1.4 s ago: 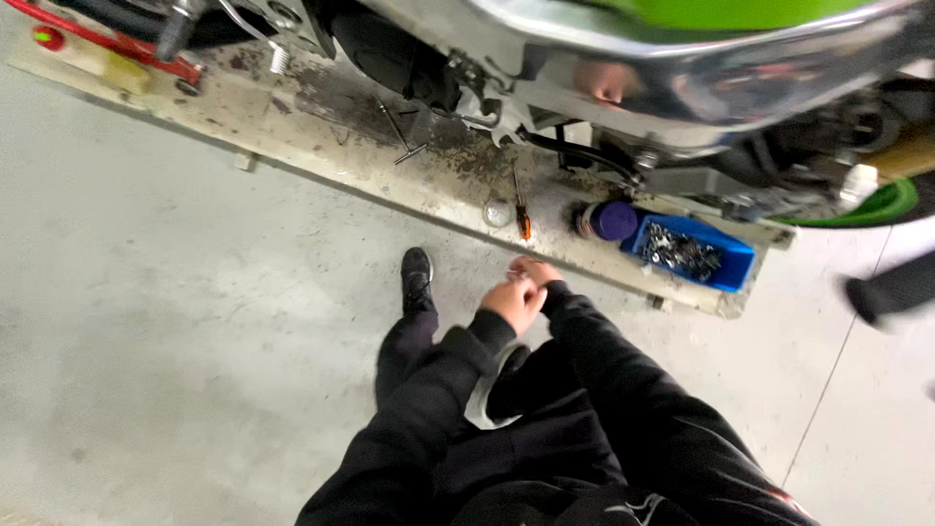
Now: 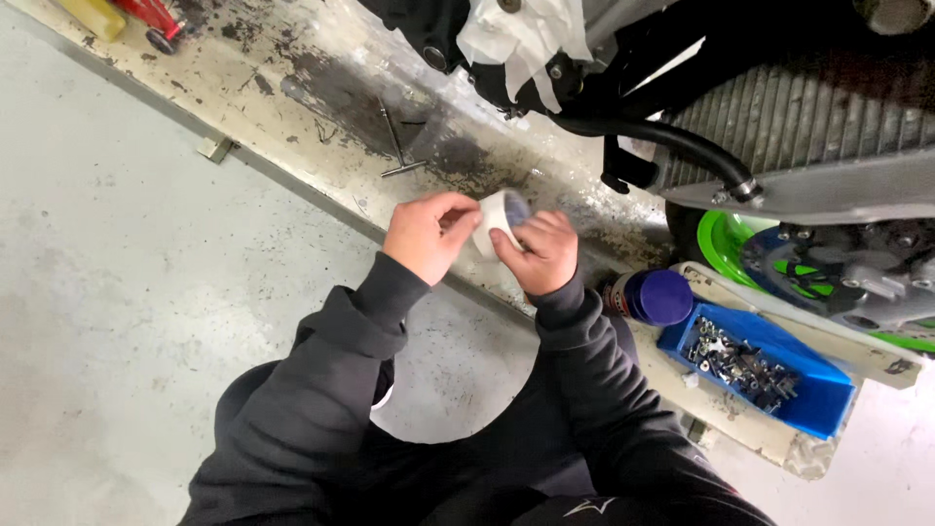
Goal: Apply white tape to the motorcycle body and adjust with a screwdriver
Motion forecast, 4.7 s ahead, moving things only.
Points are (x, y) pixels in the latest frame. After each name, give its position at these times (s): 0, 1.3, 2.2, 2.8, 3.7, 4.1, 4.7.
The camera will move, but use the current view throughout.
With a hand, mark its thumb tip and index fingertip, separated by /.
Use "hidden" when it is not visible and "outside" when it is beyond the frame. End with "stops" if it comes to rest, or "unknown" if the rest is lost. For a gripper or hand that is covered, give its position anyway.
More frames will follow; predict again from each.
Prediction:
roll of white tape: (503, 222) (548, 290) (551, 287) (566, 240) (497, 263) (560, 231) hidden
piece of white tape: hidden hidden (501, 256) (515, 260) (602, 92) (619, 50) (670, 3)
left hand: (481, 217)/(479, 209) (534, 257)/(525, 255) (488, 207)/(431, 152) (534, 238)/(533, 240) (596, 64)/(580, 11) (587, 21)/outside outside
right hand: (490, 233)/(511, 249) (545, 273)/(555, 261) (555, 271)/(558, 267) (543, 246)/(538, 242) (490, 278)/(500, 249) (617, 178)/(642, 100) (691, 19)/(698, 25)

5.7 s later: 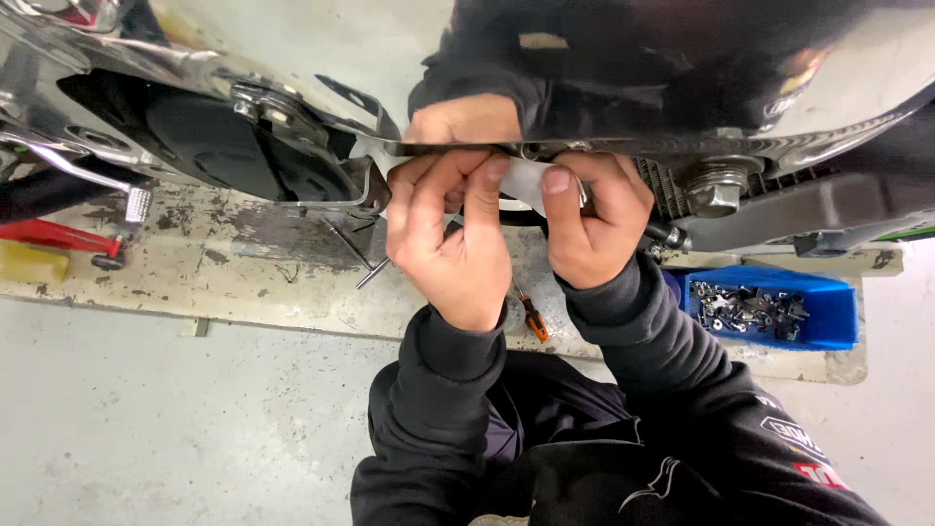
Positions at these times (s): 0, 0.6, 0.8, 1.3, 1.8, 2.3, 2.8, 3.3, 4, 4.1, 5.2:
piece of white tape: (524, 181) (523, 180) (522, 179) (522, 179) (521, 179) (521, 177) (521, 175) (524, 173) (526, 167) (544, 155) (524, 152)
left hand: (504, 154)/(478, 154) (500, 154)/(475, 152) (496, 151)/(470, 151) (498, 147)/(472, 147) (495, 150)/(472, 150) (495, 146)/(469, 147) (493, 140)/(474, 141) (491, 142)/(467, 147) (493, 140)/(479, 146) (518, 163)/(501, 151) (531, 159)/(504, 157)
right hand: (563, 170)/(549, 168) (571, 169)/(548, 165) (568, 169)/(550, 168) (571, 169)/(547, 165) (575, 168)/(551, 157) (564, 167)/(553, 163) (553, 158)/(554, 160) (551, 156)/(556, 174) (556, 145)/(567, 161) (557, 141)/(559, 157) (558, 152)/(593, 140)

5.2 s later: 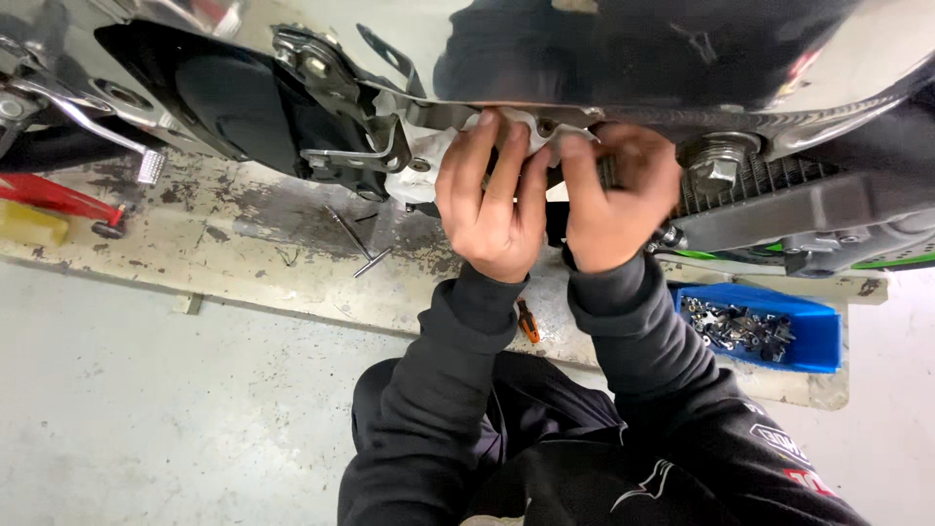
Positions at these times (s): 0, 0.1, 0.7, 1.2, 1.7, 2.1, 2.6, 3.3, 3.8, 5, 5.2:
piece of white tape: (538, 134) (547, 137) (543, 133) (537, 132) (541, 133) (507, 134) (552, 141) (542, 147) (541, 153) (531, 137) (532, 137)
left hand: (545, 139)/(521, 132) (542, 143)/(525, 128) (539, 139)/(530, 119) (511, 148)/(526, 128) (523, 146)/(527, 135) (468, 139)/(476, 122) (529, 138)/(528, 150) (508, 117)/(499, 118) (508, 122)/(493, 124) (519, 166)/(511, 144) (522, 167)/(512, 143)
right hand: (569, 139)/(603, 131) (582, 158)/(594, 156) (563, 149)/(555, 126) (564, 157)/(546, 147) (559, 164)/(542, 148) (521, 193)/(522, 121) (562, 170)/(552, 209) (568, 129)/(551, 189) (571, 139)/(566, 167) (554, 148)/(556, 161) (554, 148)/(557, 165)

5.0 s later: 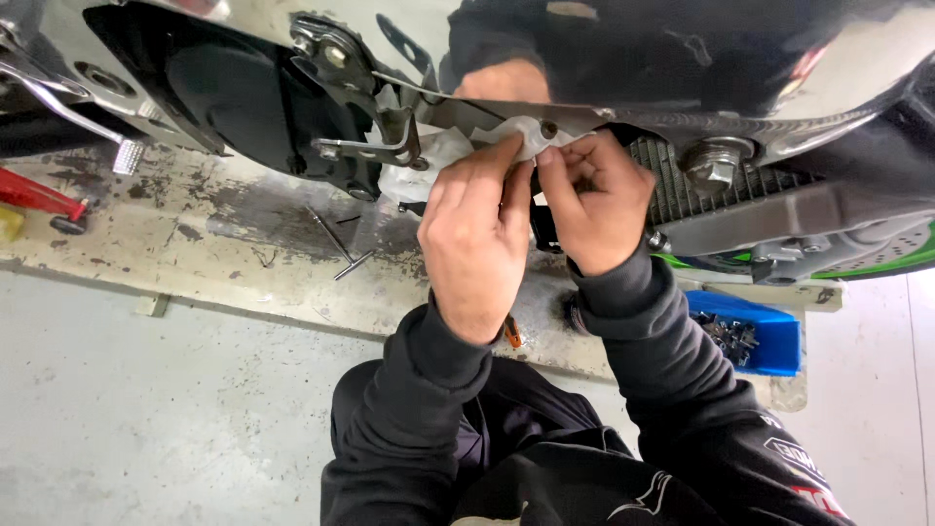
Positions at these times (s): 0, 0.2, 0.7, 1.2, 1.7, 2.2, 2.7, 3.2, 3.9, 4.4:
roll of white tape: hidden hidden hidden hidden (485, 331) (490, 322) (587, 331) (583, 323) (621, 339) (620, 371)
piece of white tape: hidden hidden hidden hidden hidden hidden hidden hidden (485, 296) (502, 321)
left hand: (524, 161)/(519, 139) (527, 162)/(520, 137) (527, 163)/(534, 131) (519, 173)/(522, 138) (515, 277)/(515, 256) (550, 315)/(537, 305) (590, 318)/(575, 288) (555, 301)/(552, 294) (419, 263)/(411, 260) (448, 268)/(438, 262)
right hand: (555, 147)/(555, 159) (555, 147)/(556, 163) (568, 135)/(552, 172) (565, 148)/(562, 177) (489, 372)/(485, 325) (497, 343)/(498, 338) (609, 328)/(604, 315) (585, 342)/(603, 285) (597, 319)/(594, 310) (633, 397)/(650, 371)

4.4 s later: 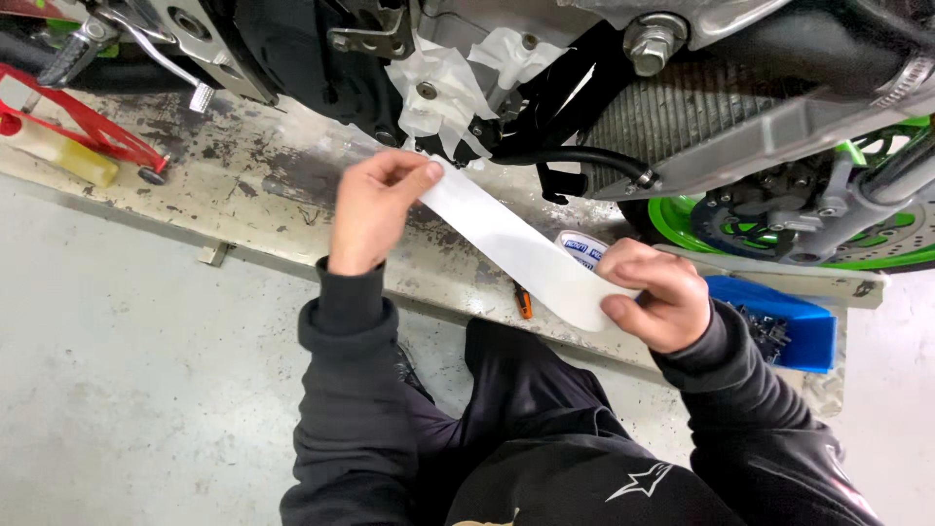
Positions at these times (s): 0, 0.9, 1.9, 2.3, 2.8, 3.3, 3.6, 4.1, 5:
roll of white tape: (587, 275) (595, 247) (553, 233) (553, 255) (554, 239) (571, 216) (572, 214) (580, 213) (493, 253)
piece of white tape: (482, 219) hidden (519, 202) (505, 240) (523, 258) (536, 243) (531, 217) (521, 261) (523, 193)
left hand: (438, 169)/(432, 167) (559, 212)/(540, 206) (535, 231)/(532, 179) (546, 266)/(554, 200) (547, 236)/(550, 216) (548, 230)/(544, 228) (548, 234)/(539, 192) (557, 227)/(560, 234) (526, 182)/(526, 153)
right hand: (600, 302)/(611, 269) (654, 259)/(698, 208) (563, 265)/(562, 211) (592, 295)/(586, 280) (550, 252)/(545, 217) (563, 230)/(553, 218) (560, 230)/(560, 222) (569, 235)/(565, 233) (480, 286)/(470, 268)

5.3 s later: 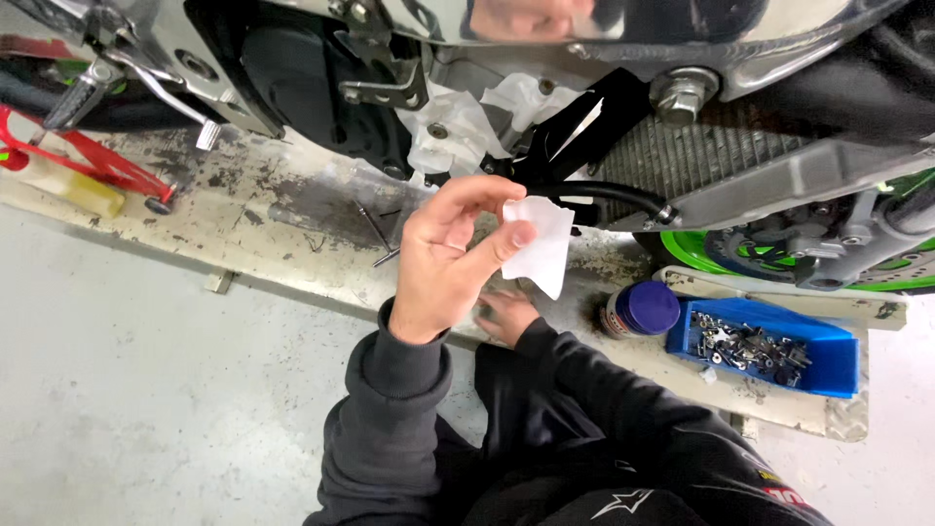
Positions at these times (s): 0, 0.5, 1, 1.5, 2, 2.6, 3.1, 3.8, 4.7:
piece of white tape: (538, 243) (545, 186) (546, 83) (554, 75) (553, 76) (555, 81) (552, 79) (548, 95) (547, 98)
left hand: (533, 229)/(520, 186) (527, 180)/(483, 166) (507, 89)/(483, 73) (506, 73)/(500, 71) (510, 72)/(504, 77) (511, 70)/(503, 78) (512, 62)/(505, 76) (510, 72)/(493, 83) (502, 70)/(493, 93)
right hand: (475, 315)/(475, 295) (505, 227)/(527, 208) (565, 93)/(571, 92) (564, 92)/(582, 93) (565, 82)/(575, 98) (563, 86)/(570, 104) (559, 83)/(575, 110) (569, 97)/(579, 102) (562, 89)/(577, 118)

